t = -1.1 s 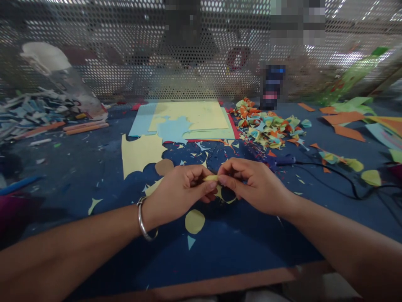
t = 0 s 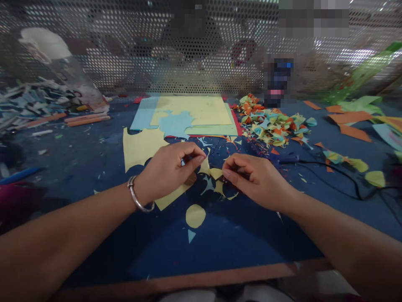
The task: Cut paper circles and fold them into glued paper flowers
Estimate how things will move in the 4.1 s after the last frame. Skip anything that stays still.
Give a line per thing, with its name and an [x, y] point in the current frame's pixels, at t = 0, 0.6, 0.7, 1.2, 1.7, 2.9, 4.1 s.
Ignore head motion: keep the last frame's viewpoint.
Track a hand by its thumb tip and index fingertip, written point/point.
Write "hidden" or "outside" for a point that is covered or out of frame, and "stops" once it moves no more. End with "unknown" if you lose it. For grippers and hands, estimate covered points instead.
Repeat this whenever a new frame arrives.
folded yellow paper petal: [216, 174] [214, 186] [215, 187] [214, 185] hidden hidden hidden
yellow paper circle: [195, 216] [196, 219] [199, 214] [206, 168] [209, 173] [217, 177] [217, 172]
left hand: [205, 160]/[203, 164] [196, 214]/[194, 215] [201, 211]/[201, 209] [216, 170]/[203, 163] [221, 172]/[215, 177] [222, 175]/[221, 178] [219, 172]/[217, 175]

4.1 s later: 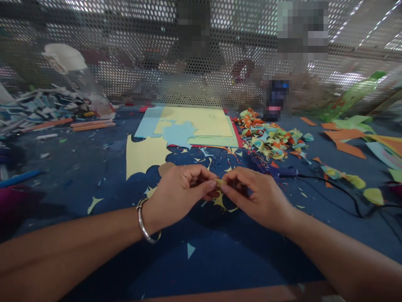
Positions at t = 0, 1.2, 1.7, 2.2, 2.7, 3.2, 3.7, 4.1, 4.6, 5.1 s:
yellow paper circle: [219, 183] [219, 194] [219, 194] [221, 192] [219, 194] [216, 185] [216, 185] [221, 189] [220, 186] [220, 185]
left hand: [222, 184]/[220, 186] [210, 199]/[207, 199] [209, 199]/[205, 200] [220, 194]/[218, 192] [221, 197]/[222, 196] [218, 177]/[214, 187] [222, 185]/[214, 184] [224, 193]/[229, 192] [225, 192]/[227, 194] [221, 195]/[225, 197]
right hand: [224, 186]/[225, 190] [225, 196]/[226, 201] [229, 196]/[226, 200] [228, 196]/[228, 199] [227, 193]/[228, 197] [225, 194]/[221, 194] [225, 193]/[222, 198] [227, 190]/[226, 196] [228, 189]/[227, 194] [226, 189]/[224, 189]

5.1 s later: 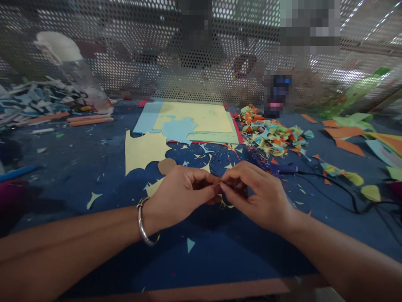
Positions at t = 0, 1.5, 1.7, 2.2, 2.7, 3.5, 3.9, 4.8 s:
yellow paper circle: [220, 181] [219, 180] [217, 176] [212, 172] [213, 176] [216, 175] [211, 169] [213, 174]
left hand: [221, 191]/[225, 193] [224, 183]/[221, 193] [223, 176]/[217, 187] [215, 167]/[214, 176] [215, 171]/[213, 180] [218, 171]/[214, 182] [214, 166]/[211, 177] [219, 170]/[213, 181]
right hand: [226, 185]/[224, 185] [224, 183]/[227, 187] [229, 180]/[229, 183] [254, 179]/[259, 185] [262, 192]/[258, 192] [257, 188]/[253, 189] [253, 184]/[247, 179] [246, 191]/[238, 191]

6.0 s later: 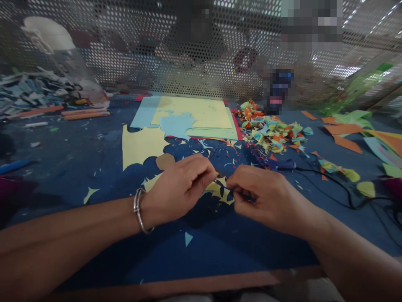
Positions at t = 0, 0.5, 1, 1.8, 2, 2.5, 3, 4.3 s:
folded yellow paper petal: [214, 188] [214, 188] [214, 188] [215, 188] [215, 186] [218, 178] [219, 181] [220, 182]
yellow paper circle: [216, 174] [214, 168] [223, 181] [225, 173] [225, 173] [224, 176] stops
left hand: [214, 171]/[207, 183] [216, 168]/[207, 181] [223, 182]/[216, 195] [209, 191]/[211, 186] [207, 187]/[210, 188] [214, 181]/[215, 181] [225, 181]/[213, 173] [224, 183]/[215, 174]
right hand: [240, 193]/[233, 198] [247, 175]/[247, 178] [226, 182]/[225, 190] [236, 173]/[235, 179] [235, 173]/[234, 179] [233, 177]/[233, 183] [229, 185]/[225, 186] [231, 178]/[229, 183]

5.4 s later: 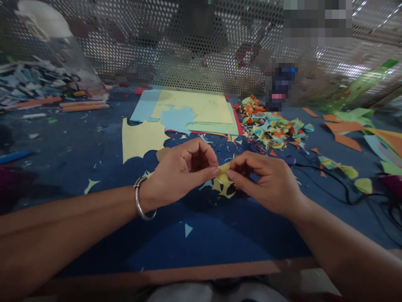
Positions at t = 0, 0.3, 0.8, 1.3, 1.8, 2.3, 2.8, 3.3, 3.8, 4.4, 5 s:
folded yellow paper petal: [221, 171] [220, 172] [219, 171] [218, 171] [218, 171] [217, 169] [218, 169] [216, 170] [223, 184] [208, 156] [207, 154]
yellow paper circle: [224, 168] [223, 168] [222, 169] [221, 168] [221, 168] [222, 168] [222, 167] [219, 168] [224, 182] [210, 150] [209, 149]
left hand: [225, 171]/[213, 163] [224, 175]/[213, 161] [221, 174]/[213, 164] [224, 178]/[214, 160] [222, 168]/[211, 158] [224, 170]/[209, 160] [228, 173]/[210, 162] [220, 170]/[210, 160] [220, 179]/[227, 179] [210, 156]/[209, 152] [207, 155]/[207, 150]
right hand: [229, 173]/[231, 178] [227, 174]/[229, 179] [226, 175]/[227, 179] [227, 173]/[229, 177] [226, 173]/[225, 174] [225, 172]/[224, 173] [227, 172]/[224, 171] [226, 173]/[222, 175] [232, 169]/[231, 179] [282, 163]/[269, 156] [268, 164]/[261, 154]

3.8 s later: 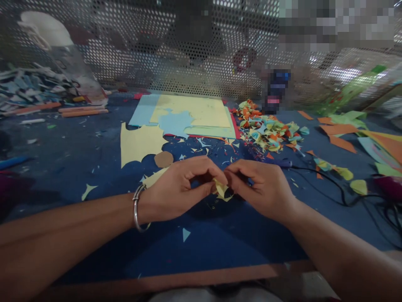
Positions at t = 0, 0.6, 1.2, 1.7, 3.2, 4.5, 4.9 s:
folded yellow paper petal: [220, 188] [205, 160] [204, 158] [204, 157] [212, 168] [209, 165] [209, 166]
yellow paper circle: [221, 185] [207, 155] [206, 153] [207, 150] [215, 159] stops
blue hot glue gun: [264, 159] [267, 161] [265, 160] hidden [272, 179] [262, 159] [263, 162]
left hand: [216, 183]/[224, 183] [207, 160]/[206, 157] [204, 159]/[204, 154] [199, 157]/[202, 153] [206, 165]/[209, 165] [208, 164]/[203, 159] [208, 163]/[203, 160]
right hand: [228, 173]/[228, 183] [278, 166]/[265, 159] [264, 167]/[258, 157] unknown

